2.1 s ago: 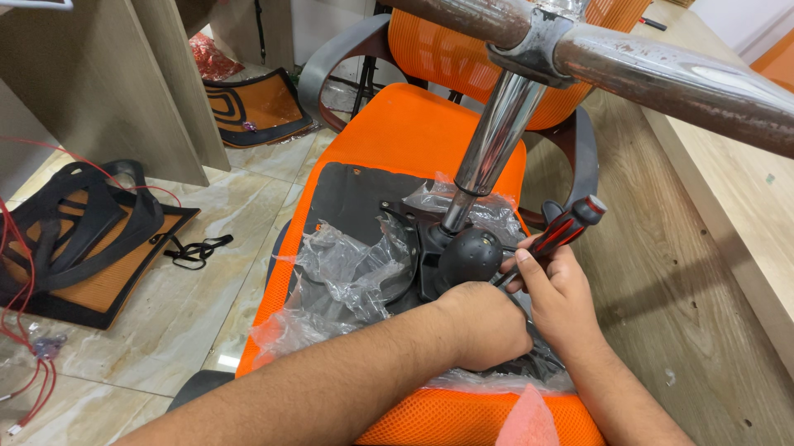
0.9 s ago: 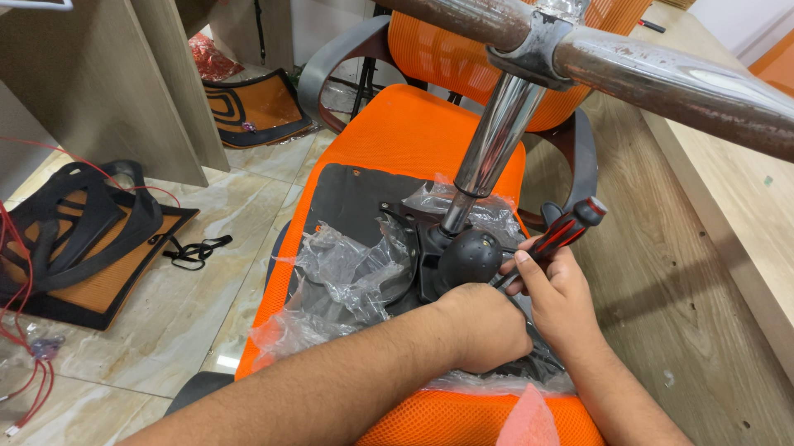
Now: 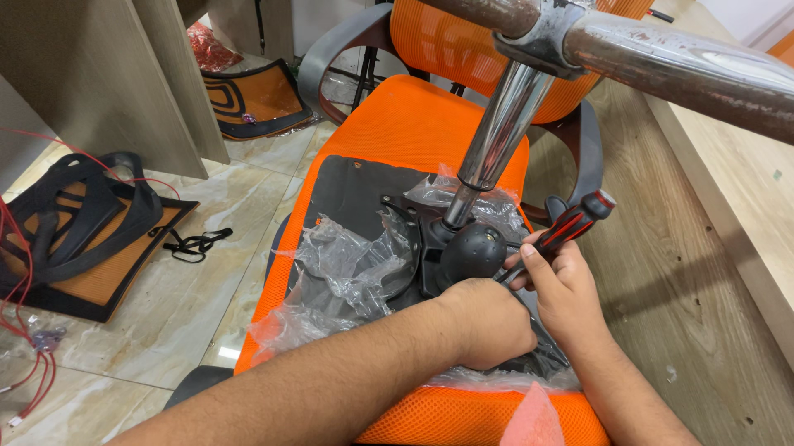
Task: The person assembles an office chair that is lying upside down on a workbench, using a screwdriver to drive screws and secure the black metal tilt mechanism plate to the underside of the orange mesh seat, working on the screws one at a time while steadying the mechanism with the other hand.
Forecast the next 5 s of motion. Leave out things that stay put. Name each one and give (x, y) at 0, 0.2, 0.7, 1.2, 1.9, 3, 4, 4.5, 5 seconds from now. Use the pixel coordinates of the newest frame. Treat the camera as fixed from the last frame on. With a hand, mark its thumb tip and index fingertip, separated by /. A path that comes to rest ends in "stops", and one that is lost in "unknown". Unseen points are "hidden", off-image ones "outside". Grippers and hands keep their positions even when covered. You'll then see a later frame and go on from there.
red and black screwdriver: (561, 232) (561, 232) (562, 234) (591, 238) (575, 237) (583, 238) (582, 247) (556, 257) (559, 259)
left hand: (496, 344)/(499, 350) (494, 345)/(496, 349) (496, 345)/(496, 350) (497, 347)/(495, 348) (497, 347)/(493, 349) (511, 329)/(501, 324) (510, 332)/(498, 330) (507, 333)/(492, 328) (504, 331)/(492, 326)
right hand: (530, 249)/(528, 242) (531, 248)/(528, 241) (530, 245)/(530, 238) (561, 241)/(560, 232) (538, 244)/(536, 239) (546, 243)/(545, 239) (550, 240)/(556, 227) (519, 253)/(521, 238) (522, 254)/(524, 243)

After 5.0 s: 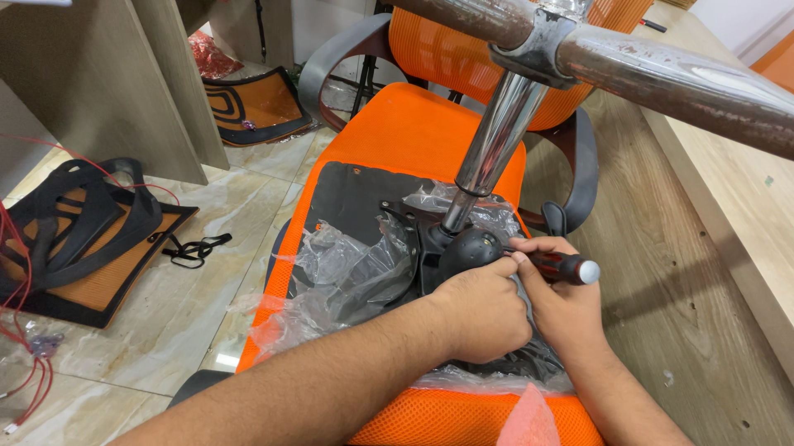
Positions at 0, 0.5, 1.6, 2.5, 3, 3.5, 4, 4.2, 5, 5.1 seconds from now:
red and black screwdriver: (555, 264) (551, 266) (550, 265) (572, 265) (558, 264) (553, 265) stops
right hand: (518, 259)/(520, 248) (519, 258)/(521, 245) (519, 257)/(519, 250) (545, 248)/(554, 242) (529, 253)/(532, 248) (525, 251)/(523, 250) (527, 251)/(523, 252) (521, 254)/(514, 255) stops

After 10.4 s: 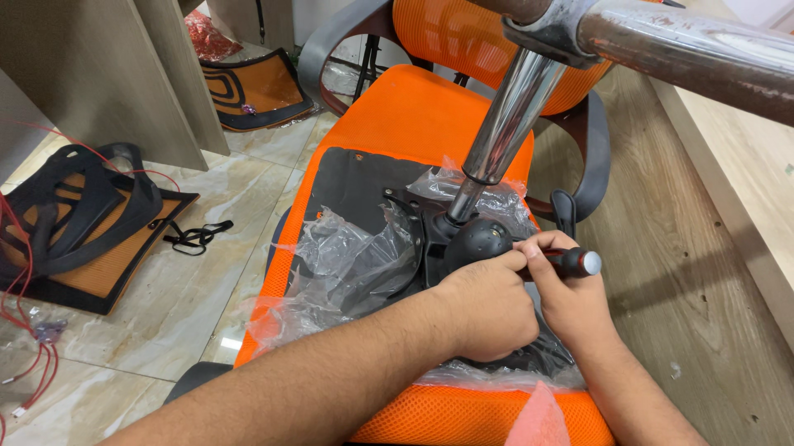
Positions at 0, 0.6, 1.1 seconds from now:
red and black screwdriver: (560, 260) (577, 259) (565, 260)
right hand: (530, 247)/(524, 251) (559, 241)/(547, 244) (535, 246)/(535, 240)

